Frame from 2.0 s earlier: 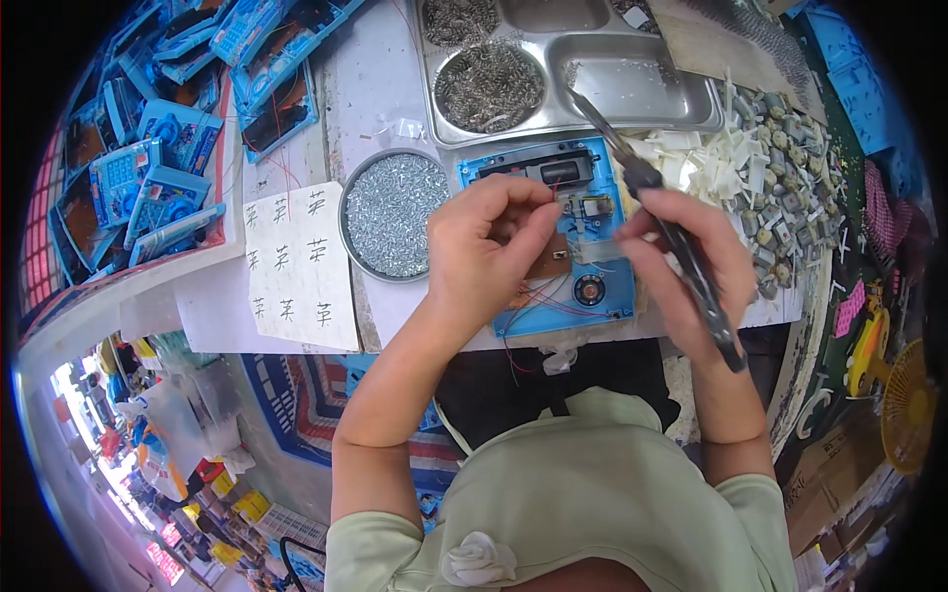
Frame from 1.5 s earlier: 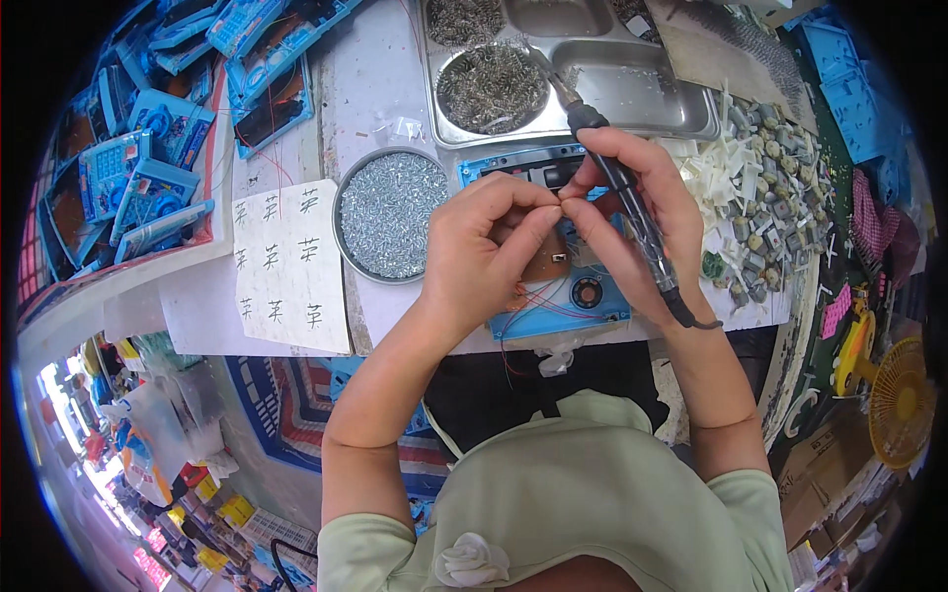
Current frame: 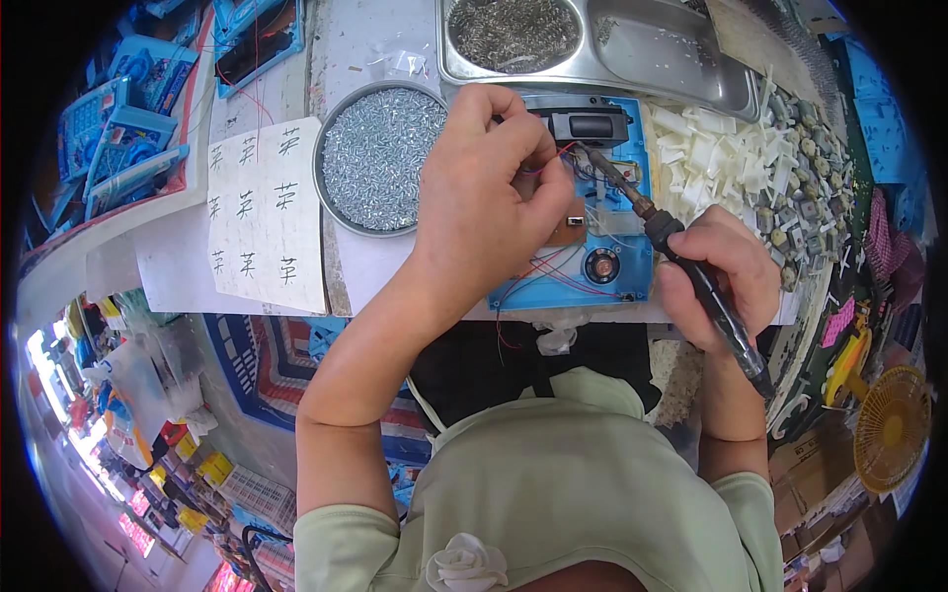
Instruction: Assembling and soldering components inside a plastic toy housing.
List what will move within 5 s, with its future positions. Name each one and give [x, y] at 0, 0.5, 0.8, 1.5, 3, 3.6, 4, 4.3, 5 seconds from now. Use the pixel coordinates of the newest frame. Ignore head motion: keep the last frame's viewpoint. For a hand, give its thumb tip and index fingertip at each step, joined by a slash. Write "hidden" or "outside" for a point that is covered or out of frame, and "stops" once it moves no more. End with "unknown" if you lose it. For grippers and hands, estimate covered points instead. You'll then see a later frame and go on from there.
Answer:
black soldering iron: [683, 259] [687, 257] [686, 255] [678, 248] [745, 287] [749, 295] [711, 324] [706, 320] [722, 313]
left hand: [545, 162]/[543, 156] [547, 160]/[541, 155] [551, 164]/[541, 159] [550, 157]/[542, 153] [600, 244]/[620, 224] [582, 231]/[597, 223] [574, 237]/[594, 232] stops
right hand: [657, 262]/[677, 235] [667, 264]/[683, 241] [666, 260]/[677, 233] [658, 250]/[669, 222] [729, 294]/[752, 270] [732, 310]/[753, 282] [696, 333]/[706, 308] [691, 331]/[700, 306] [712, 322]/[720, 295]

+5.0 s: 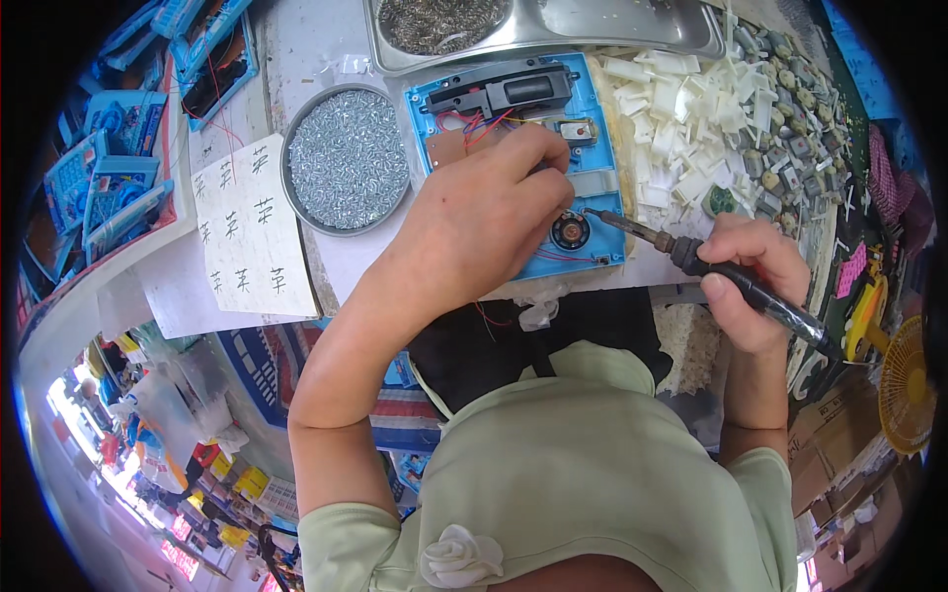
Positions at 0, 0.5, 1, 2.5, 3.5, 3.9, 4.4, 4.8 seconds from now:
left hand: [545, 211]/[560, 202] [546, 219]/[559, 210] [542, 220]/[554, 210] [526, 229]/[543, 197] [539, 179]/[562, 138] [541, 178]/[562, 138] [546, 184]/[561, 141] [537, 177]/[548, 138]
right hand: [702, 279]/[707, 247] [693, 286]/[700, 253] [683, 285]/[690, 254] [876, 278]/[864, 238] [594, 130]/[616, 128] [595, 127]/[612, 120] [597, 128]/[618, 144] [643, 57]/[649, 57]

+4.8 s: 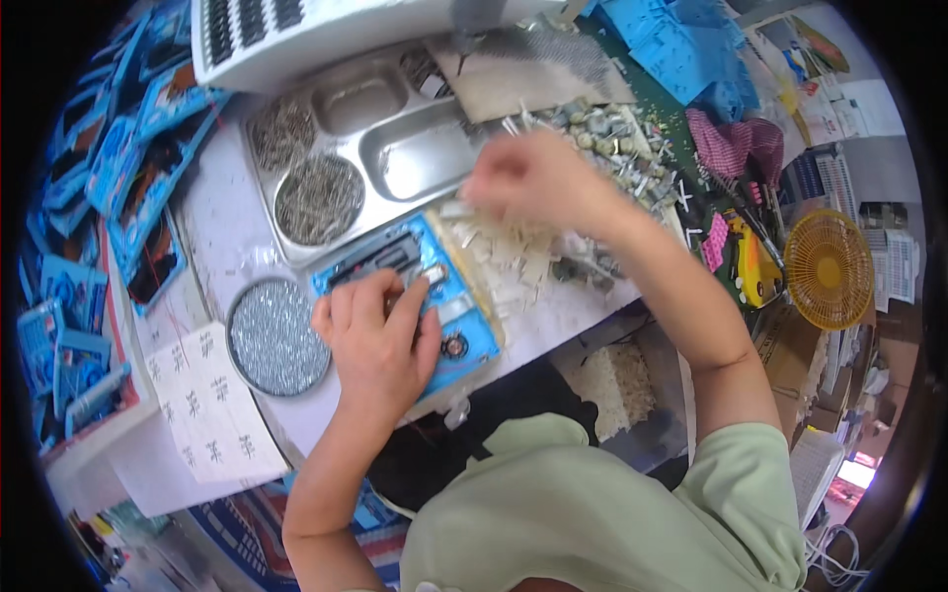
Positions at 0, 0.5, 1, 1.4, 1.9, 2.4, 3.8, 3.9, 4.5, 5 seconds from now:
blue plastic back cover: hidden [682, 66] [708, 82] [320, 313] [411, 312] [403, 318] [397, 323] stops
left hand: [421, 317]/[420, 287] [409, 287]/[400, 273] [428, 273]/[412, 221] [336, 335]/[329, 264] [393, 317]/[313, 265] [391, 349]/[338, 315] [336, 294]/[324, 304] [336, 293]/[321, 300] [284, 337]/[265, 335] [295, 331]/[282, 330]
right hand: [474, 192]/[480, 187] [690, 64]/[705, 41] [742, 65]/[738, 30] [471, 273]/[446, 169] [487, 322]/[473, 265] [481, 327]/[445, 283] [434, 206]/[434, 200] [424, 210]/[429, 202] [332, 235]/[327, 215] [279, 262]/[270, 235]

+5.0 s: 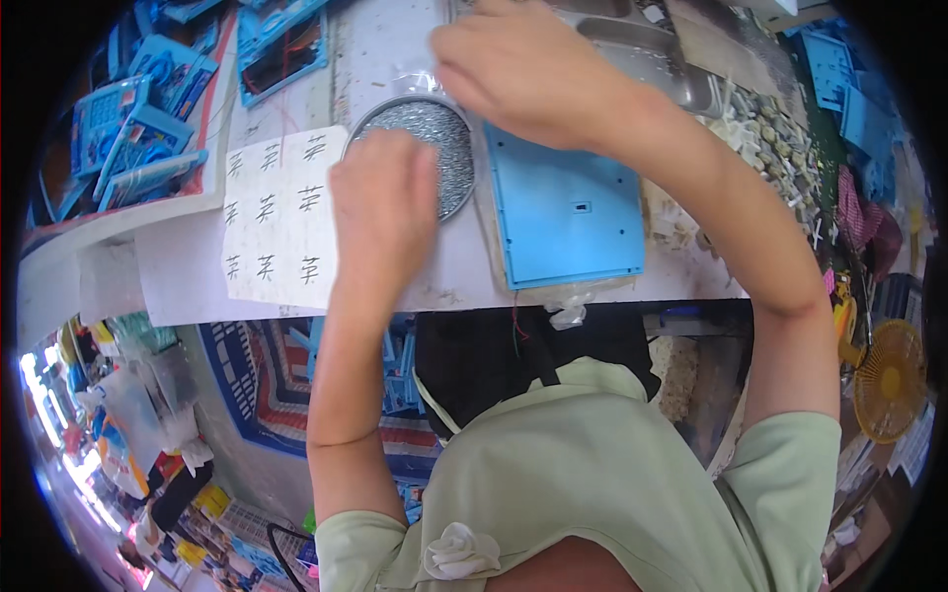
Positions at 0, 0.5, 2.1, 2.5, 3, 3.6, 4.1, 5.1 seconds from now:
gray electric screwdriver: hidden hidden outside [744, 134] [791, 197] [831, 214] [834, 286] [787, 355]
left hand: [437, 159]/[422, 153] [612, 242]/[619, 230] [393, 137]/[381, 149] [438, 137]/[431, 140] [604, 228]/[596, 231] [434, 156]/[407, 129] [378, 148]/[370, 148] [587, 231]/[582, 221]
right hand: [454, 83]/[452, 56] [628, 190]/[629, 176] unknown

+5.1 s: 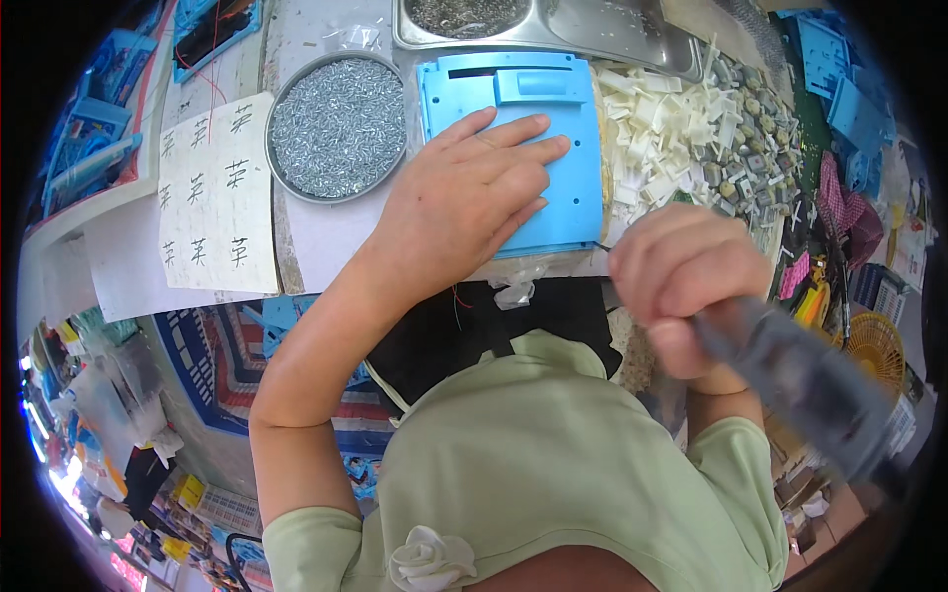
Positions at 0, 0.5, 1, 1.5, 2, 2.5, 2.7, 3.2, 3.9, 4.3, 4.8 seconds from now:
gray electric screwdriver: [778, 370] [809, 281] [849, 112] outside [756, 136] [743, 139] [680, 92] outside outside outside [392, 179]
left hand: [537, 198]/[531, 186] [538, 204]/[538, 186] [536, 211]/[539, 193] [530, 207]/[528, 189] [490, 190]/[482, 185] [487, 195]/[488, 183] [479, 204]/[468, 189] [343, 136]/[330, 127] [364, 145]/[351, 144] [423, 179]/[412, 164] [440, 208]/[423, 199]
right hand: [671, 360]/[702, 309] [660, 253]/[694, 235] [726, 82]/[727, 69] outside [700, 199]/[668, 84] [731, 355]/[726, 150] [691, 333]/[654, 74] outside [412, 2]/outside outside [441, 254]/[309, 110]

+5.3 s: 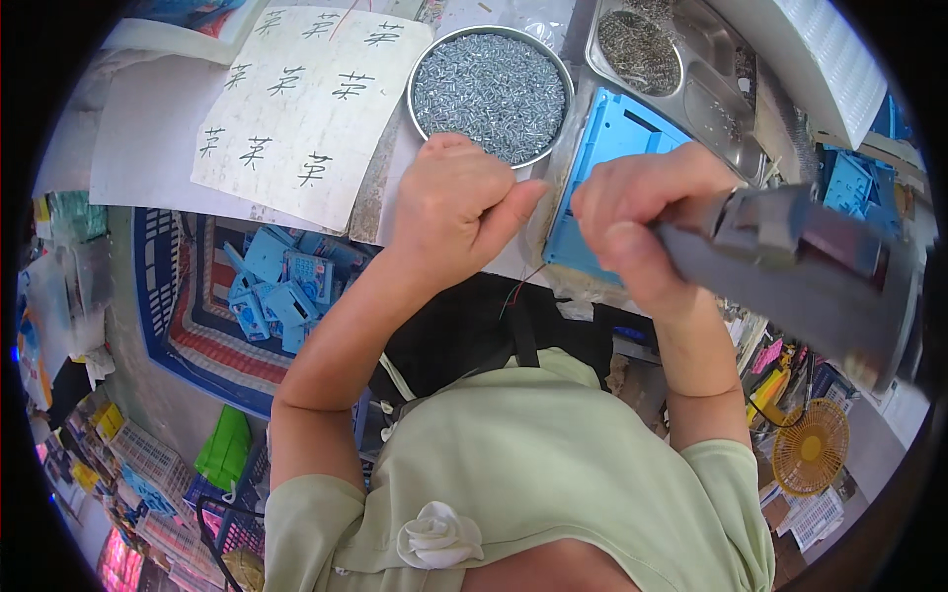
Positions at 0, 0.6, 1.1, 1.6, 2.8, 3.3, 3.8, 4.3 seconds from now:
blue toy housing with electronics: [610, 170] [610, 170] [610, 170] [610, 170] [610, 170] [610, 170] [621, 209] [270, 335]
blue plastic back cover: [619, 155] [619, 155] [619, 155] [619, 155] [619, 155] [619, 155] [631, 210] [269, 332]
gray electric screwdriver: [770, 266] [793, 310] [747, 390] [856, 335] [848, 289] [844, 326] [847, 322] [857, 267]
left hand: [528, 197]/[501, 204] [552, 231]/[558, 223] [559, 246]/[602, 222] [609, 233]/[656, 225] [611, 218]/[652, 214] [610, 222]/[651, 216] [660, 164]/[681, 126] [269, 345]/[263, 347]
right hand: [596, 239]/[631, 204] [732, 320]/[721, 220] [587, 334]/[618, 301] [831, 305]/[847, 269] [806, 250]/[827, 212] [805, 288]/[812, 263] [851, 338]/[864, 298] [844, 255]/[842, 222]

